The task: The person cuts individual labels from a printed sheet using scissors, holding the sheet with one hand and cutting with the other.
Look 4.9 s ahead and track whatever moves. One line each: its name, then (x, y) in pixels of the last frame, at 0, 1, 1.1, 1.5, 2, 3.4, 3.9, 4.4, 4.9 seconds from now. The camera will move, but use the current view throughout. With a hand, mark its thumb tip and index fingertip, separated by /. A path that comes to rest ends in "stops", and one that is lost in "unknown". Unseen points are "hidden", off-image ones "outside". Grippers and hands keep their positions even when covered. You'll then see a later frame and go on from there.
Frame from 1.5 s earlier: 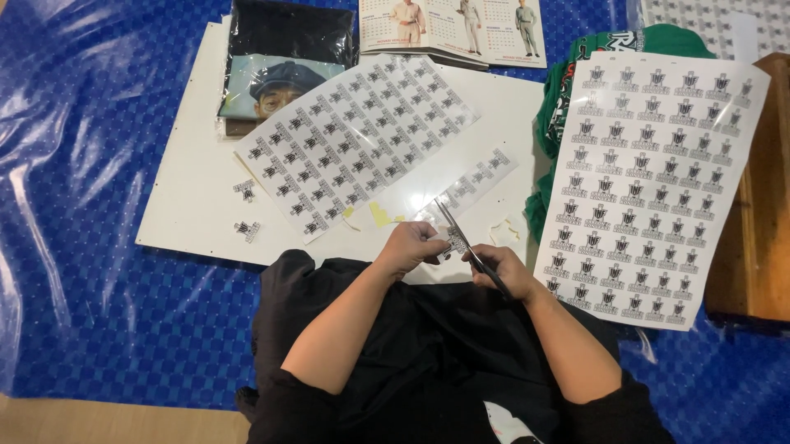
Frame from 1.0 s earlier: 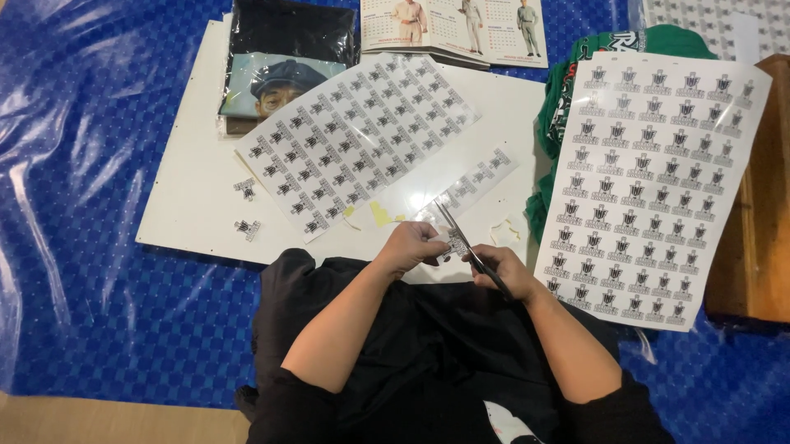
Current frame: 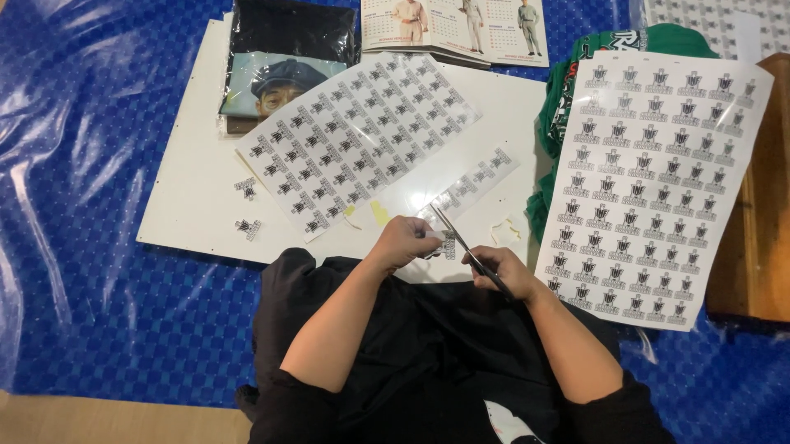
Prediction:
small printed label piece: (442, 245) (438, 229) (437, 228) (436, 229) (437, 230) (437, 230) (438, 223) stops

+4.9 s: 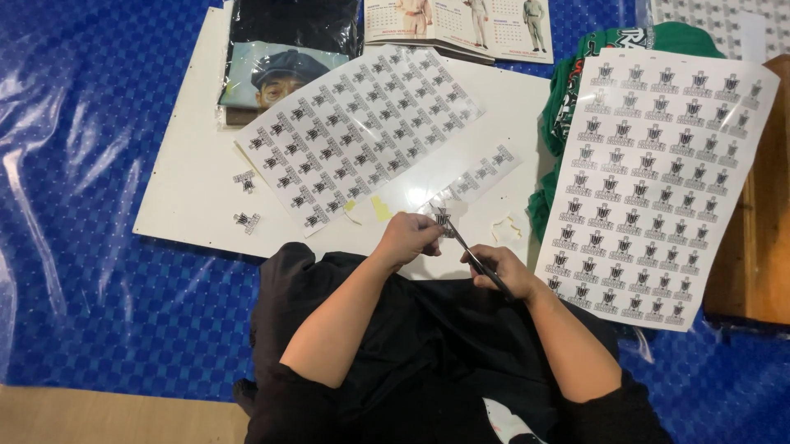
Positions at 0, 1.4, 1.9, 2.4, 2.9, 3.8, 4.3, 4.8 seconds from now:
left hand: (441, 229)/(439, 237) (442, 237)/(438, 245) (443, 240)/(439, 247) (445, 239)/(439, 248) (440, 234)/(441, 238) (440, 235)/(441, 234) (445, 238)/(444, 241) (456, 244)/(451, 249)

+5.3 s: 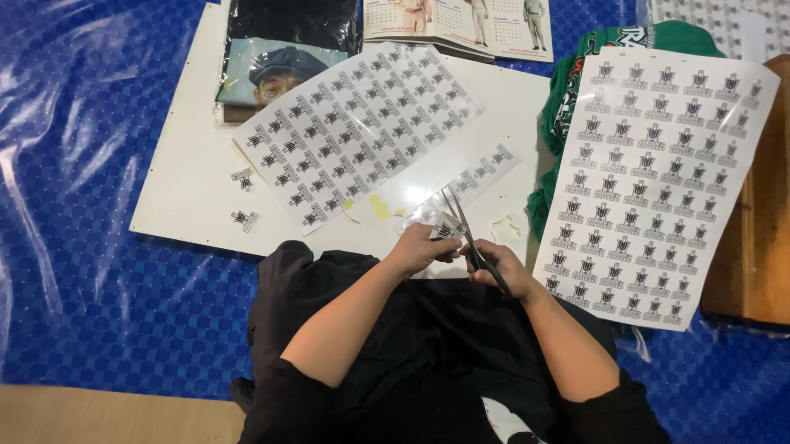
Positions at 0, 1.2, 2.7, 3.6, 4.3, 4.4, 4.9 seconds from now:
left hand: (461, 243)/(452, 249) (464, 248)/(457, 255) (452, 240)/(446, 245) (445, 233)/(442, 237) (444, 228)/(441, 232) stops

